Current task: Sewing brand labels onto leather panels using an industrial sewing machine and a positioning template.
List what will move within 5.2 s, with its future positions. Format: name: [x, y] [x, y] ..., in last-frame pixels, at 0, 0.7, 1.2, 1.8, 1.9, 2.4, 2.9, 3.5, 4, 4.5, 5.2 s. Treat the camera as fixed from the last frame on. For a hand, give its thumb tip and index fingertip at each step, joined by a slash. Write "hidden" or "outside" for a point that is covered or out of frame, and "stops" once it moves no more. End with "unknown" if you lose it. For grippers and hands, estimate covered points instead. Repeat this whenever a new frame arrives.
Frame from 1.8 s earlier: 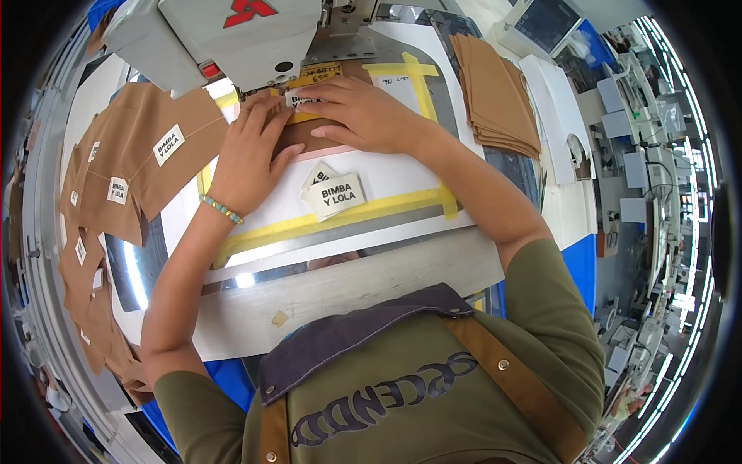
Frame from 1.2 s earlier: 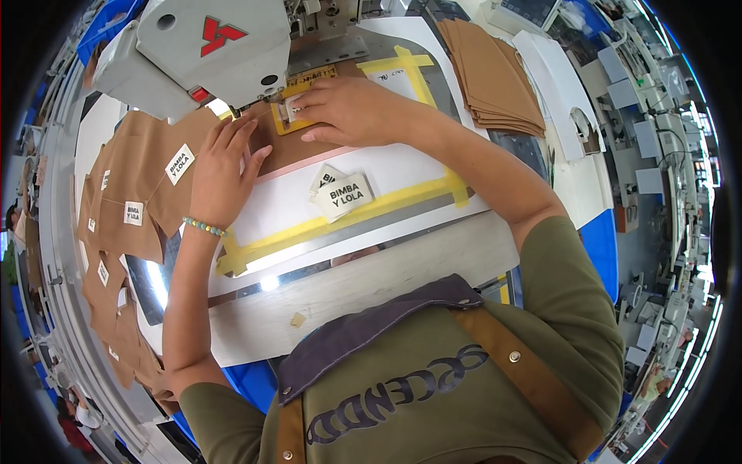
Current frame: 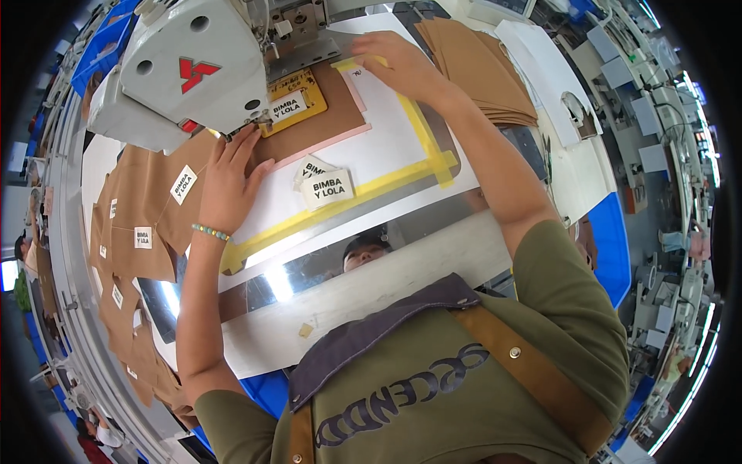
brown leather panel: [296, 122] [292, 136] [295, 139] [284, 130] [284, 128] [273, 133] [302, 135] [210, 169] [174, 183] stops
brown leather panel: hidden hidden hidden hidden hidden [479, 67] [468, 65] [393, 80] [343, 98] [292, 139] [304, 139]
white brand label: [288, 108] [277, 122] [277, 125] [269, 122] [268, 121] [263, 119] [292, 119] [201, 171] [171, 198] stops
left hand: [263, 162]/[255, 132] [280, 157]/[279, 129] [279, 156]/[280, 131] [272, 147]/[271, 121] [270, 147]/[266, 121] [225, 178]/[223, 147] [258, 165]/[253, 155] [170, 210]/[167, 209] [179, 228]/[166, 205] [276, 219]/[267, 176] [264, 210]/[254, 171]
right hand: [360, 65]/[352, 51] [377, 60]/[369, 51] [376, 61]/[369, 56] [371, 69]/[363, 61] [369, 70]/[363, 63] [488, 31]/[486, 19] [478, 90]/[476, 85] [380, 127]/[363, 123] [345, 148]/[331, 150] [307, 170]/[296, 162] [386, 157]/[361, 122]

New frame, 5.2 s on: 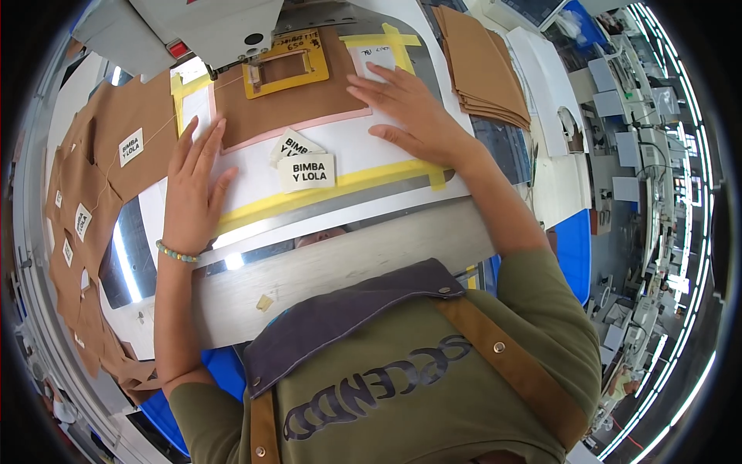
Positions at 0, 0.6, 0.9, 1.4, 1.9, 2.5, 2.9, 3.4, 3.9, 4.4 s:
white brand label: [310, 172] [310, 172] [310, 172] [310, 172] [309, 164] [316, 162] [318, 157] [289, 71] [278, 75] [281, 72]
left hand: [229, 168]/[225, 123] [234, 173]/[233, 129] [234, 174]/[234, 131] [232, 172]/[234, 129] [285, 187]/[285, 149] unknown
right hand: [372, 130]/[352, 89] [375, 144]/[352, 107] [374, 144]/[352, 106] [357, 145]/[347, 114] [328, 180]/[327, 167] [326, 179]/[323, 160] [326, 171]/[322, 155] [313, 72]/[315, 68] [303, 100]/[299, 77] [303, 105]/[297, 80]

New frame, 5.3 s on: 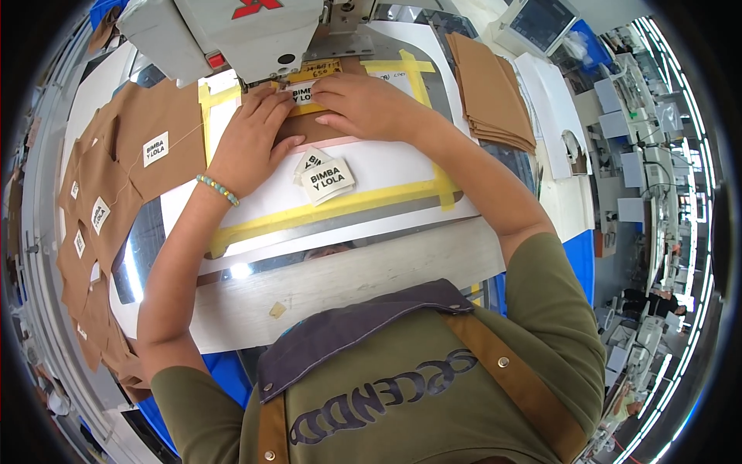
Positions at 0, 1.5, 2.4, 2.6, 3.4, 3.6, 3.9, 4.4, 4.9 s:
brown leather panel: [311, 117] [298, 101] [298, 115] [295, 116] [297, 110] [292, 102] [292, 105] [285, 104] [301, 102]
white brand label: [305, 94] [297, 78] [293, 93] [289, 95] [292, 92] [289, 90] [284, 86] [284, 86] [294, 93]
left hand: [294, 137]/[291, 103] [259, 123]/[263, 92] [289, 128]/[292, 100] [282, 128]/[287, 103] [288, 128]/[295, 101] [284, 117]/[289, 91] [260, 122]/[255, 94] [224, 135]/[229, 106] [229, 128]/[241, 118]
right hand: [322, 125]/[326, 108] [306, 107]/[304, 89] [390, 62]/[385, 55] [388, 64]/[384, 56] [389, 68]/[384, 60] [386, 68]/[381, 61] [364, 83]/[358, 74] [468, 62]/[466, 47] [472, 115]/[474, 107]

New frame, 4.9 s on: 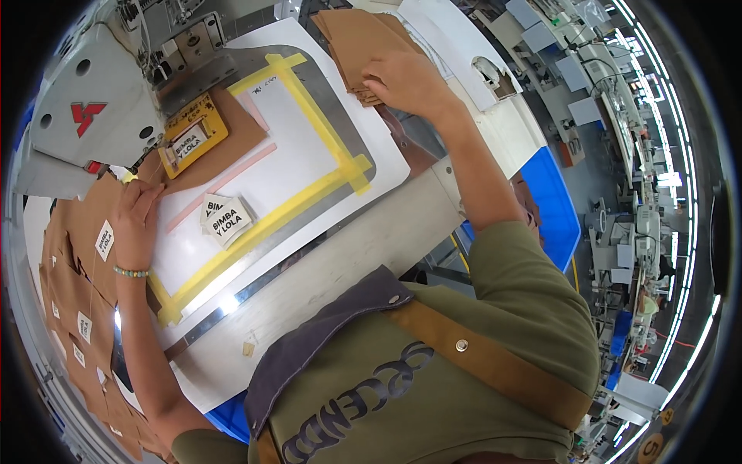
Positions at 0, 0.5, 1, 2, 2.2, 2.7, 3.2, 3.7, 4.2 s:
brown leather panel: [203, 145] [100, 224] [105, 225] stops
brown leather panel: [362, 49] [367, 48] [367, 41] [286, 71] [279, 73] [216, 138] [201, 155] stops
white brand label: [188, 143] [100, 235] [102, 234] [105, 229] stops
left hand: [151, 198]/[156, 185] [86, 284]/[85, 272] [97, 270]/[95, 243] [196, 231]/[195, 192] [198, 227]/[197, 184] [201, 232]/[190, 190] [195, 245]/[183, 210] [189, 240]/[174, 203] [192, 239]/[172, 199]
right hand: [368, 84]/[368, 75] [368, 86]/[369, 80] [377, 65]/[371, 65] [268, 138]/[259, 136] [273, 134]/[265, 134] [226, 180]/[221, 166] [279, 162]/[252, 127] [291, 168]/[263, 133] [288, 155]/[265, 121]

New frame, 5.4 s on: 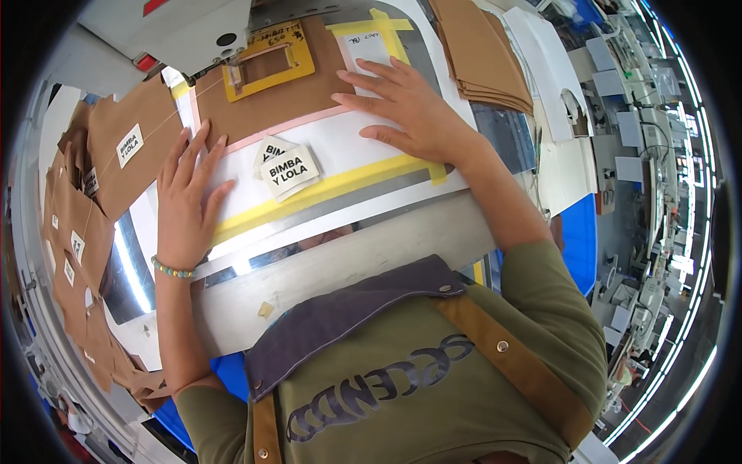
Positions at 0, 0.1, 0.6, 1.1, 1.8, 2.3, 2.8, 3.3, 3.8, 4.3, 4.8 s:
brown leather panel: [272, 93] [267, 95] [269, 95] [271, 103] [270, 97] [271, 94] [273, 94] [265, 103] [270, 84] [266, 77] [255, 89]
white brand label: [290, 171] [290, 171] [290, 171] [290, 171] [263, 72] [265, 71] [262, 71] [254, 78] [258, 58] [259, 54] [243, 71]
left hand: [223, 183]/[218, 138] [216, 183]/[214, 137] [230, 187]/[222, 142] [217, 177]/[212, 133] [252, 147]/[256, 95] [258, 128]/[256, 80] [241, 142]/[239, 94] unknown
right hand: [360, 136]/[337, 104] [364, 130]/[336, 103] [366, 132]/[344, 104] [324, 173]/[307, 152] [291, 82]/[285, 68] [296, 95]/[293, 69] [292, 79]/[263, 78] [287, 85]/[260, 84] [284, 71]/[262, 67] [331, 52]/[312, 36] [367, 21]/[360, 10]

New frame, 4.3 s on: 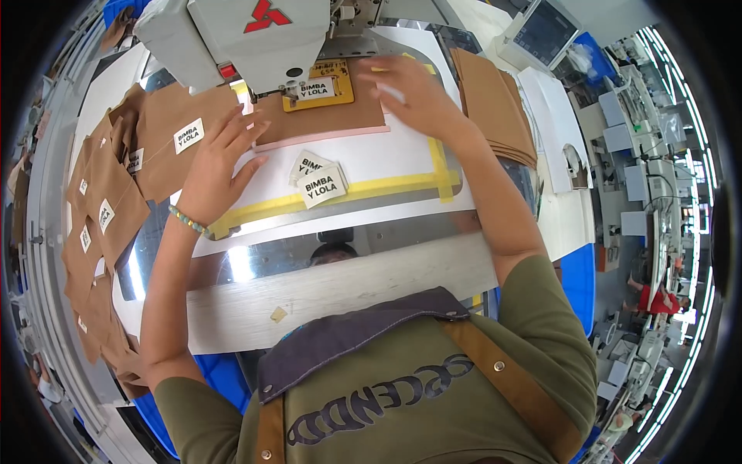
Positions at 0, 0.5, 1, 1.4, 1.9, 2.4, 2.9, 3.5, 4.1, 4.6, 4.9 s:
brown leather panel: [318, 109] [307, 118] [296, 127] [296, 128] [295, 111] [289, 115] [314, 119] [204, 121] stops
white brand label: [315, 88] [299, 100] [289, 107] [290, 108] [286, 101] [283, 95] [313, 102] [198, 127] [190, 122] stops
left hand: [254, 158]/[264, 123] [279, 140]/[288, 105] [280, 138]/[288, 114] [282, 138]/[292, 114] [281, 123]/[290, 98] [240, 143]/[241, 108] [265, 139]/[269, 119] [161, 162]/[162, 157] [174, 163]/[185, 134] [221, 176]/[233, 152] [218, 182]/[227, 160]
right hand: [374, 99]/[360, 82] [406, 76]/[401, 64] [407, 78]/[399, 70] [409, 77]/[400, 69] [407, 79]/[400, 70] [356, 124]/[346, 116] [363, 143]/[364, 125] [472, 126]/[473, 116] [480, 131]/[485, 131] [496, 116]/[487, 117] [493, 120]/[484, 119]

